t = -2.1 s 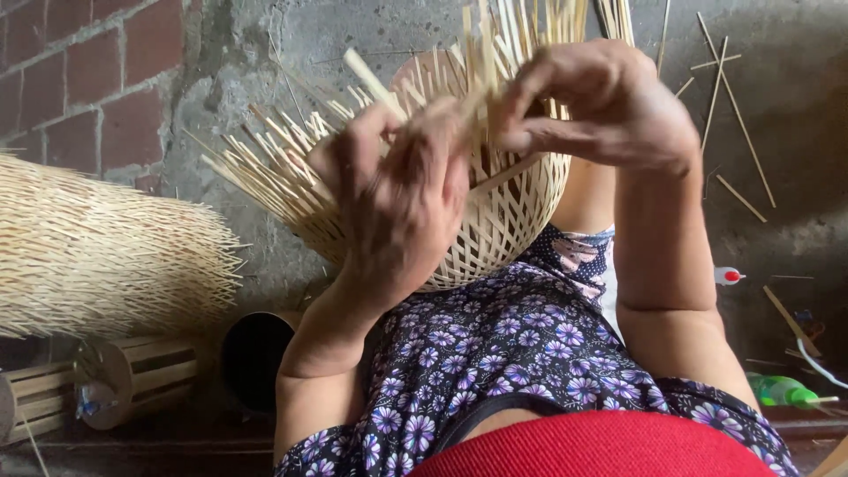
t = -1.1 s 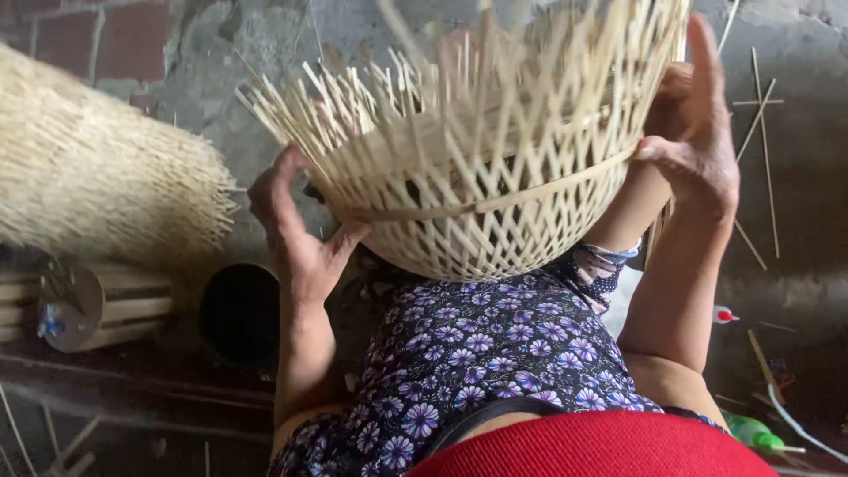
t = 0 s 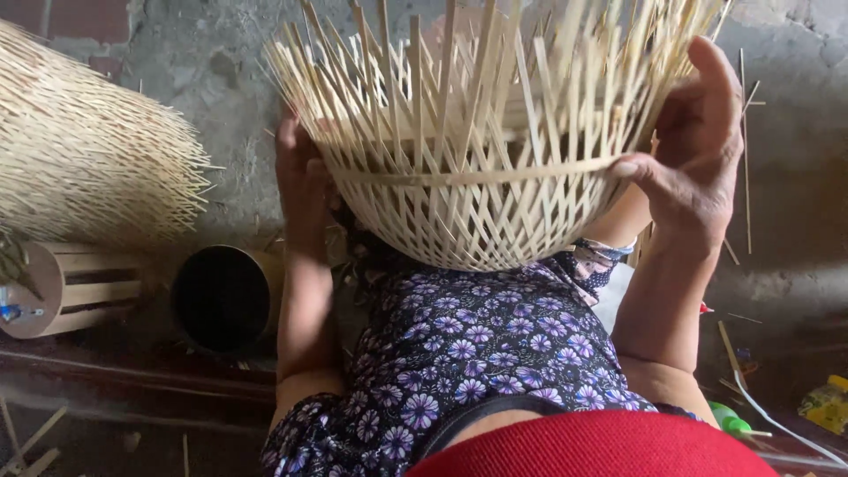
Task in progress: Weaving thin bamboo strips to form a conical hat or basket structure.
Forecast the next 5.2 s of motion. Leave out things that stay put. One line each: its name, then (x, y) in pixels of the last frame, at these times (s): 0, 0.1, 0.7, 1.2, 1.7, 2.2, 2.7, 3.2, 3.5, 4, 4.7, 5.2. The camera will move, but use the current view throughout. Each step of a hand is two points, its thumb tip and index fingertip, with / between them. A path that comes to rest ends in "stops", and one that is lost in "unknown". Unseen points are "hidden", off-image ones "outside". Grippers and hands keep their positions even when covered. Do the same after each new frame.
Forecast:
unfinished woven bamboo basket: (477, 139) (479, 138) (503, 155) (497, 156) (496, 156) (489, 158) (491, 155) (490, 158) (499, 156) stops
left hand: (318, 156)/(299, 109) (316, 148)/(297, 101) (479, 149)/(454, 82) (486, 151)/(430, 78) (495, 155)/(461, 62) (496, 154)/(481, 74) (500, 161)/(490, 162) (500, 153)/(489, 155) (509, 167)/(473, 130) (523, 151)/(520, 98) (553, 145)/(546, 75) (565, 142)/(557, 119)
right hand: (629, 173)/(701, 64) (633, 170)/(703, 61) (570, 142)/(603, 77) (570, 144)/(626, 88) (562, 164)/(573, 135) (533, 164)/(553, 137) (515, 171)/(548, 161) (538, 164)/(565, 146) (534, 169)/(553, 137) (570, 168)/(579, 161) (565, 156)/(591, 154) (617, 156)/(630, 138)

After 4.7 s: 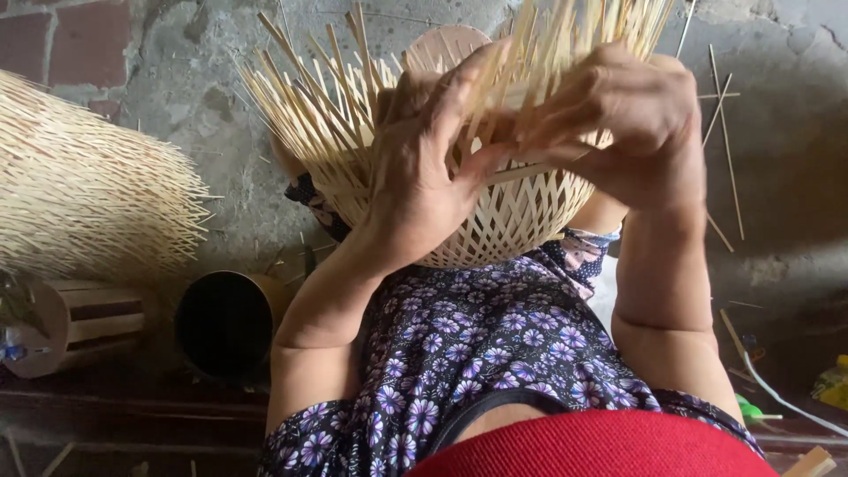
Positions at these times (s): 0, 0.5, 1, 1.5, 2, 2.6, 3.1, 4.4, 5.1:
left hand: (509, 136)/(486, 71) (522, 133)/(508, 111) (513, 134)/(514, 112) (520, 126)/(539, 83) (523, 205)/(536, 85) (273, 163)/(308, 144) (291, 176)/(296, 155) (344, 211)/(342, 212) (466, 158)/(405, 84)
right hand: (520, 143)/(542, 138) (567, 138)/(572, 118) (586, 135)/(593, 126) (660, 121)/(676, 93) (608, 158)/(651, 36) (626, 147)/(650, 30) (588, 171)/(620, 70) (605, 152)/(645, 46) (609, 171)/(657, 47)

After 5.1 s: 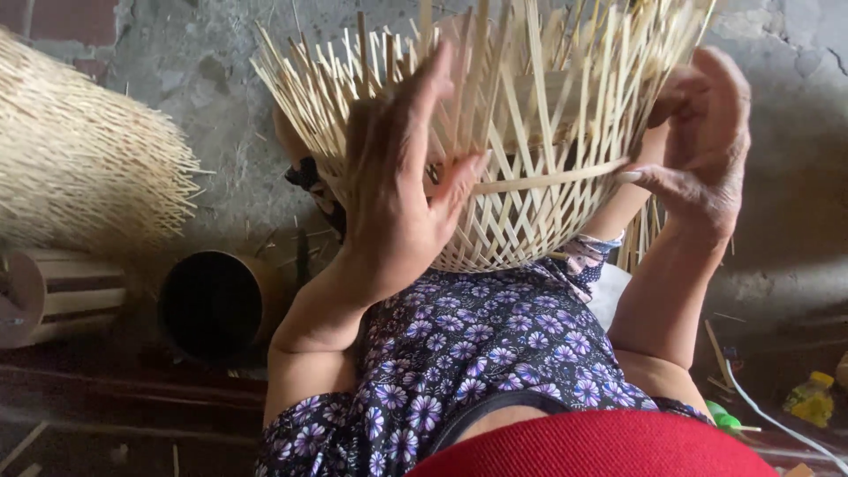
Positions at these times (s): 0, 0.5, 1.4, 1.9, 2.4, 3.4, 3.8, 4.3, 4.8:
unfinished woven bamboo basket: (480, 143) (495, 141) (488, 141) (487, 141) (493, 141) (488, 135) (493, 134) (497, 132) (536, 129)
left hand: (491, 153)/(442, 66) (502, 155)/(476, 81) (511, 145)/(511, 153) (553, 158)/(549, 108) (555, 146)/(578, 136) (565, 144)/(597, 99) (590, 151)/(630, 137) (583, 141)/(608, 115) (547, 147)/(529, 81)
right hand: (631, 181)/(699, 57) (546, 149)/(573, 90) (568, 147)/(586, 102) (607, 158)/(614, 145) (609, 116)/(620, 76) (634, 155)/(640, 152) (609, 134)/(627, 76) (634, 153)/(651, 145) (714, 90)/(739, 51)

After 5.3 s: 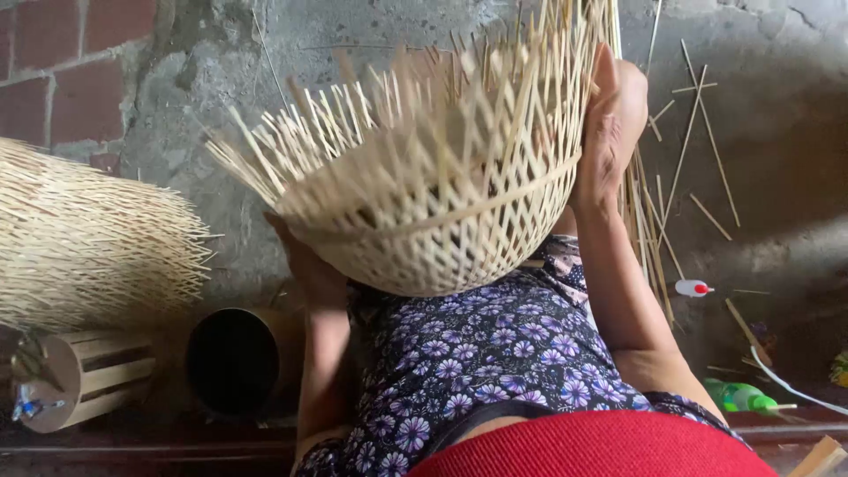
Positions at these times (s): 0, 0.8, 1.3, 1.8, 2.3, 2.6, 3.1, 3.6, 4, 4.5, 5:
unfinished woven bamboo basket: (431, 172) (440, 173) (436, 175) (443, 164) (442, 159) (441, 164) (439, 172) (440, 170) (435, 173) (416, 179) (420, 183)
left hand: (262, 206)/(278, 189) (330, 271)/(272, 218) (341, 257)/(254, 194) (318, 201)/(264, 159) (330, 216)/(246, 169) (358, 208)/(337, 192) (486, 142)/(489, 119) (503, 165)/(485, 142) (460, 224)/(428, 208) stops
right hand: (612, 110)/(609, 52) (594, 189)/(657, 58) (594, 181)/(659, 37) (579, 183)/(619, 47) (588, 132)/(615, 89) (508, 151)/(530, 126) (514, 167)/(520, 157) (509, 161)/(527, 150) (490, 188)/(498, 142) (484, 179)/(484, 160) (472, 178)/(491, 156)

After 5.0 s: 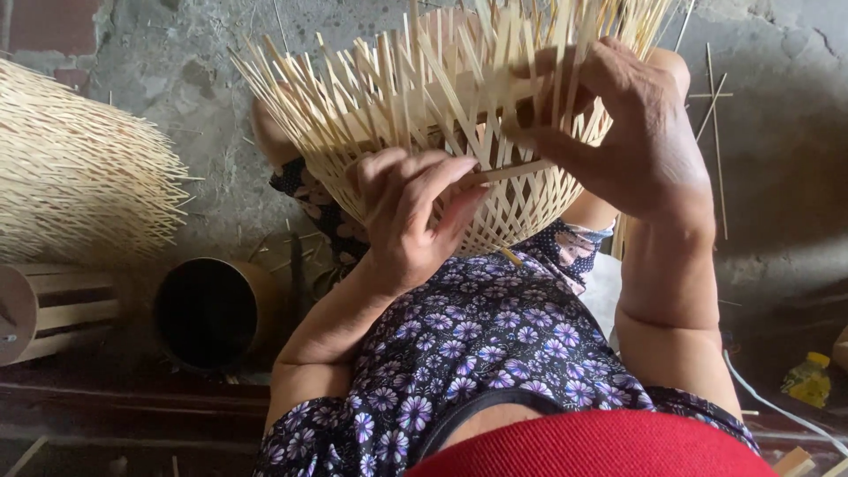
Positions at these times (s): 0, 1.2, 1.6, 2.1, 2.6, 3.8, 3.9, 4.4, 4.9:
left hand: (488, 187)/(461, 164) (511, 251)/(483, 165) (515, 248)/(488, 157) (491, 238)/(460, 173) (510, 274)/(491, 186) (454, 211)/(443, 186) (455, 187)/(444, 165) (504, 155)/(478, 131) (511, 173)/(482, 180)
right hand: (513, 137)/(539, 114) (509, 132)/(534, 113) (523, 144)/(531, 120) (516, 137)/(524, 103) (507, 134)/(508, 106) (520, 139)/(541, 108) (518, 139)/(537, 107) (517, 146)/(522, 111) (496, 154)/(512, 116)

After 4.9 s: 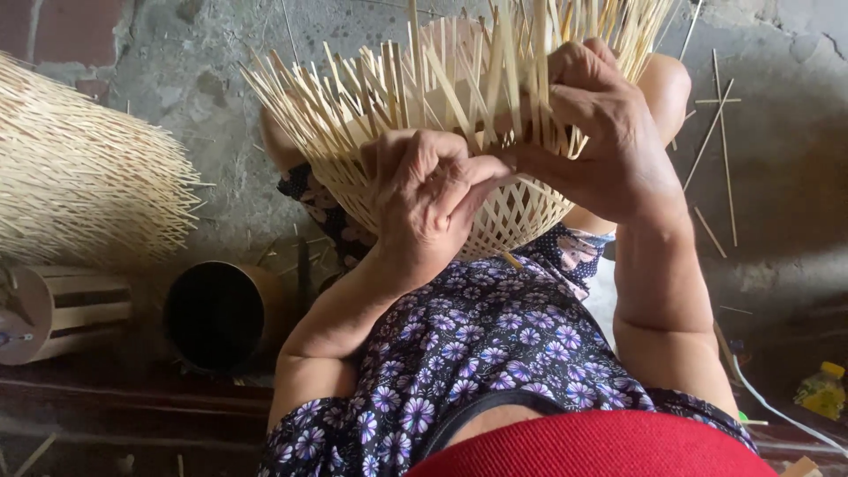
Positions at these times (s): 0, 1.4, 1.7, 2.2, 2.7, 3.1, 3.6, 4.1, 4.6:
left hand: (512, 179)/(485, 185) (438, 144)/(417, 105) (419, 124)/(397, 84) (411, 136)/(402, 120) (431, 153)/(412, 151) (451, 148)/(425, 111) (465, 164)/(455, 151) (495, 156)/(490, 146) (511, 160)/(514, 151)
right hand: (498, 160)/(513, 124) (474, 174)/(477, 145) (475, 184)/(476, 147) (468, 166)/(476, 138) (459, 175)/(460, 132) (471, 173)/(475, 145) (499, 153)/(510, 140) (510, 129)/(510, 95) (508, 113)/(522, 80)

